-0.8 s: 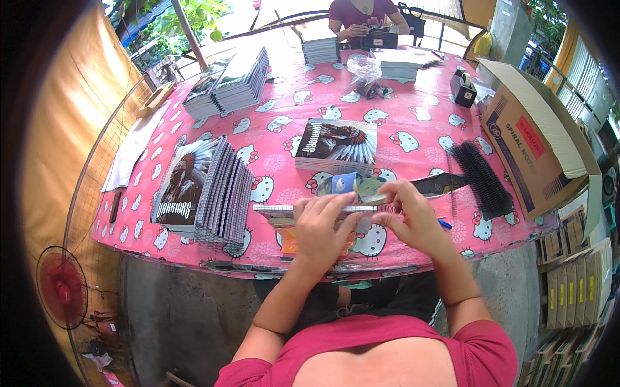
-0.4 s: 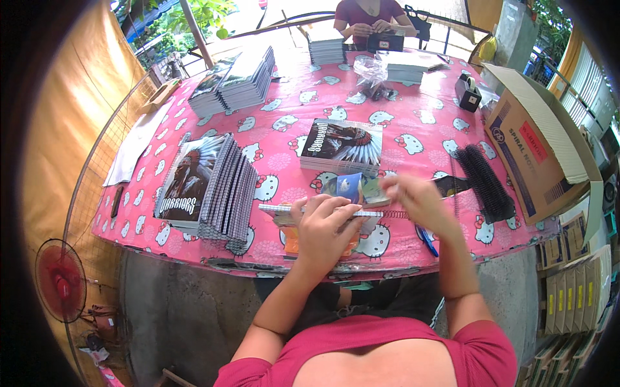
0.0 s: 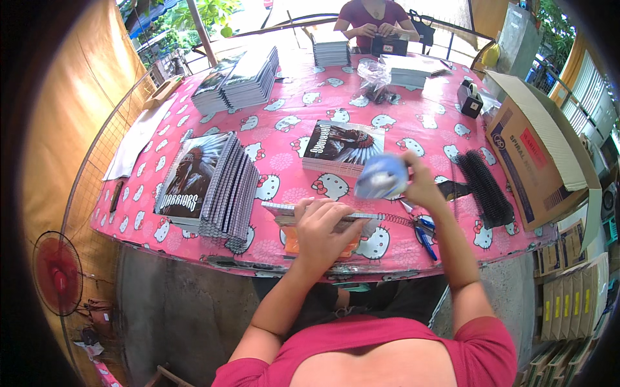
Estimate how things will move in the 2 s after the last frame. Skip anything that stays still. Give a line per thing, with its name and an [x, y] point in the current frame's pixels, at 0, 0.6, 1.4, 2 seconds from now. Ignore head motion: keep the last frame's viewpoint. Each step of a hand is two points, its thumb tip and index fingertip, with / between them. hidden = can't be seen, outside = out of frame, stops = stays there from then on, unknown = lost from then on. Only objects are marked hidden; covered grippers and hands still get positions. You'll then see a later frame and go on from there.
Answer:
blue and green patterned flexible pad: [382, 178] [441, 188] [374, 199] [374, 199]
right hand: [387, 188]/[390, 169] [409, 207]/[398, 177] [387, 217]/[390, 209] [376, 216]/[383, 207]

